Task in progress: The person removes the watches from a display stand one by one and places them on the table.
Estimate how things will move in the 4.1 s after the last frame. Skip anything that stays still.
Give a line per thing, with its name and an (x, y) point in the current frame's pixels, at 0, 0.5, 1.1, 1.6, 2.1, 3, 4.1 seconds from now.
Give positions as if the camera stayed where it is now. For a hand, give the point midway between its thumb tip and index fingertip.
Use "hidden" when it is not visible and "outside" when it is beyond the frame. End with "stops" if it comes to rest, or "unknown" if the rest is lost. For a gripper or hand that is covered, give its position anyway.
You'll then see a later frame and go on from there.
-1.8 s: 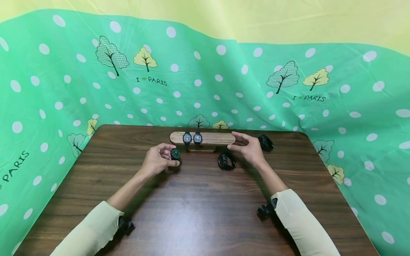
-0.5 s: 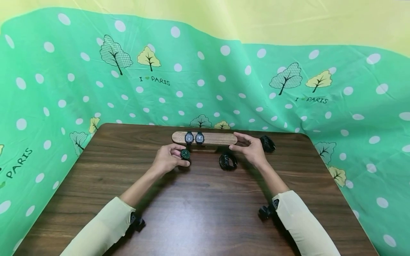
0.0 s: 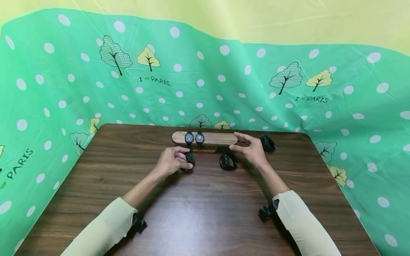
left hand: (197, 159) (201, 160) (203, 161) (204, 161) (201, 161) (195, 152) (193, 142)

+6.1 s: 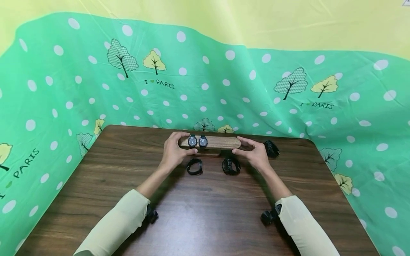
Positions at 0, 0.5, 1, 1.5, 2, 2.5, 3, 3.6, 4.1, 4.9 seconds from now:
square-faced watch with tan-lined black strap: (192, 142) (193, 142) (193, 141) (191, 141) (190, 140) (188, 140) (184, 139) (179, 139) (176, 138) (173, 140)
left hand: (199, 143) (199, 143) (200, 142) (198, 142) (197, 142) (196, 141) (192, 140) (187, 139) (183, 139) (180, 142)

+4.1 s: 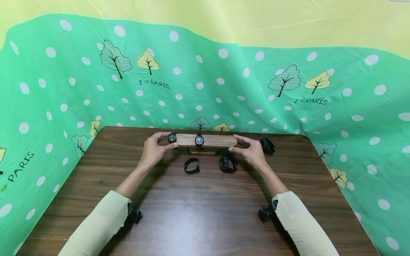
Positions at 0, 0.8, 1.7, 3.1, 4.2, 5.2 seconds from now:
square-faced watch with tan-lined black strap: (172, 138) (169, 139) (168, 141) (167, 141) (169, 147) (179, 156)
left hand: (179, 139) (176, 141) (175, 142) (174, 142) (175, 149) (185, 158)

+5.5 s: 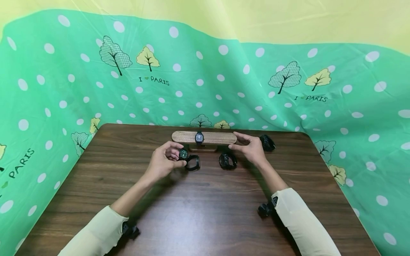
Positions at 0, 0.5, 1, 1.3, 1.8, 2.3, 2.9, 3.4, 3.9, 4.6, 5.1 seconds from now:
square-faced watch with tan-lined black strap: (183, 154) (189, 156) (196, 158) (199, 160) (205, 162) (211, 163) (215, 165) (216, 168) (216, 169) (216, 174) (215, 175)
left hand: (190, 157) (196, 158) (203, 161) (207, 162) (212, 164) (218, 166) (223, 168) (224, 171) (223, 171) (224, 177) (223, 176)

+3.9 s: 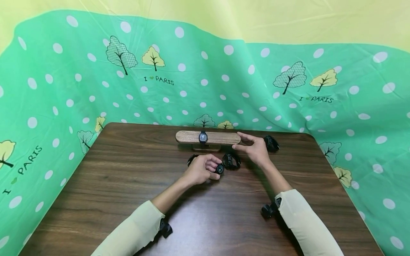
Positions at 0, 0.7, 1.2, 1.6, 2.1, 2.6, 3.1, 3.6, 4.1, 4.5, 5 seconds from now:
left hand: (227, 171) (227, 178) (226, 176) (224, 170) (218, 155) (213, 146) (211, 141) stops

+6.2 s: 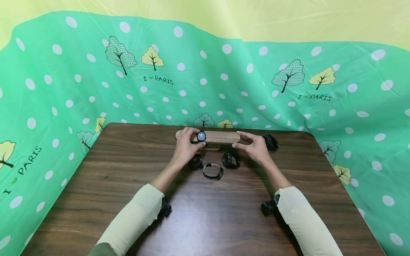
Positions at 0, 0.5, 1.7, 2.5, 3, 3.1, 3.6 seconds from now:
black watch with bluish face: (201, 136) (201, 136) (194, 135) (188, 134) (185, 134) stops
left hand: (208, 138) (208, 138) (202, 137) (195, 137) (191, 137) stops

